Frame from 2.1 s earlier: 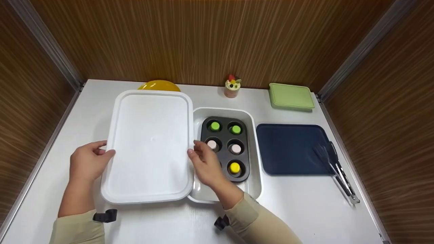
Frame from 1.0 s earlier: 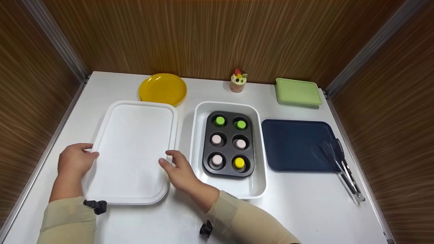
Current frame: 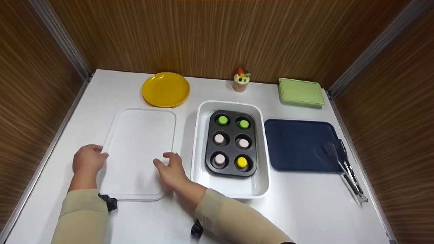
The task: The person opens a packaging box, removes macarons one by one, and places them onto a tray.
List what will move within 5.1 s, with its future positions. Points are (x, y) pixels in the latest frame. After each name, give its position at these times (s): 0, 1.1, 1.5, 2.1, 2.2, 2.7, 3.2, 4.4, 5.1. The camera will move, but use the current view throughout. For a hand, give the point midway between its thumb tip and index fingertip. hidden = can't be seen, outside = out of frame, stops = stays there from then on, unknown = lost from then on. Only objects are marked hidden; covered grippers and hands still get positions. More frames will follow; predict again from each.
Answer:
metal tongs: (346, 169) (346, 169) (346, 169) (346, 169) (346, 169) (346, 169) (357, 164) (354, 158) (344, 149)
left hand: (108, 150) (186, 145) (198, 153) (200, 158) stops
right hand: (163, 155) (225, 128) (289, 126) (344, 144) (353, 147) (357, 164) (356, 172) (355, 169) (341, 161)

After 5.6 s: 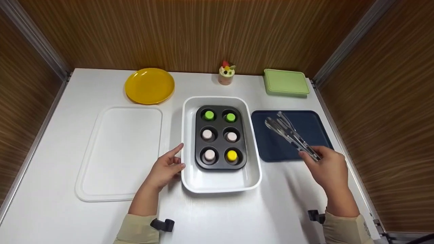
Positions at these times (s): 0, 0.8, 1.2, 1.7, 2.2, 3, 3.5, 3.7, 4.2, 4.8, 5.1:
metal tongs: (294, 137) (258, 143) (244, 150) (232, 156) (228, 156) (226, 159) (225, 159) (225, 158) (225, 158) (227, 157) (230, 155)
right hand: (308, 149) (278, 154) (266, 158) (256, 164) (253, 165) (250, 166) (249, 166) (249, 165) (248, 167) (250, 168) (253, 164)

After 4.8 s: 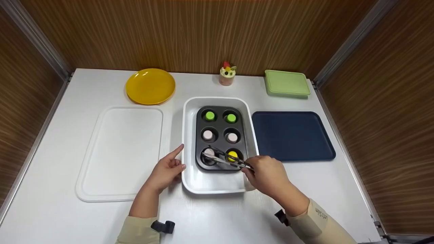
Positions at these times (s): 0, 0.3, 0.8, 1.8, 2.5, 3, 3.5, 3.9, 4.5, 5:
metal tongs: (228, 159) (232, 156) (243, 142) (268, 125) (274, 123) (273, 124) (273, 126) (272, 126) (274, 123) (269, 121)
pink macaron: (209, 153) (211, 148) (221, 131) (252, 111) (262, 111) (262, 114) (261, 116) stops
right hand: (250, 169) (253, 166) (262, 152) (285, 137) (290, 136) (289, 136) (288, 137) (287, 138) (289, 135) (285, 132)

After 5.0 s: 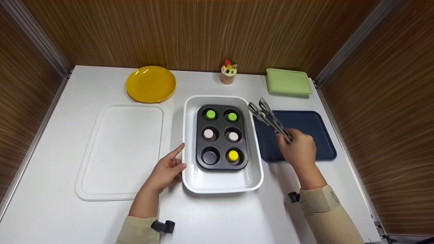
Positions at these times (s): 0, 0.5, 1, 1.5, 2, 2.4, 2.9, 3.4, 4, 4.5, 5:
metal tongs: (271, 120) (256, 123) (244, 129) (234, 134) (227, 137) (225, 138) (224, 137) (223, 138) (223, 137) (228, 135) (240, 126)
pink macaron: (208, 134) (208, 134) (208, 134) (208, 134) (208, 134) (208, 134) (208, 134) (208, 133) (208, 132) (210, 129) (220, 117)
right hand: (286, 132) (270, 134) (260, 139) (252, 142) (248, 148) (247, 149) (244, 146) (244, 148) (244, 148) (247, 146) (257, 136)

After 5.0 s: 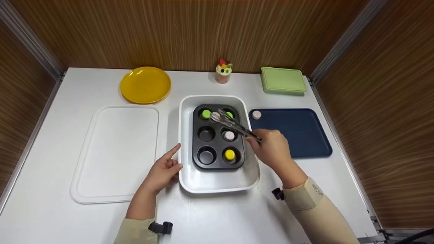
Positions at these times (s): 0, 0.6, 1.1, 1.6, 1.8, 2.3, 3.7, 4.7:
metal tongs: (235, 125) (260, 118) (276, 116) (288, 115) (291, 115) (295, 116) (293, 118) (290, 112)
pink macaron: (215, 117) (242, 106) (259, 104) (273, 104) (276, 105) (281, 107) (281, 113) (279, 114)
right hand: (253, 135) (277, 128) (293, 127) (304, 126) (306, 126) (311, 126) (307, 128) (306, 122)

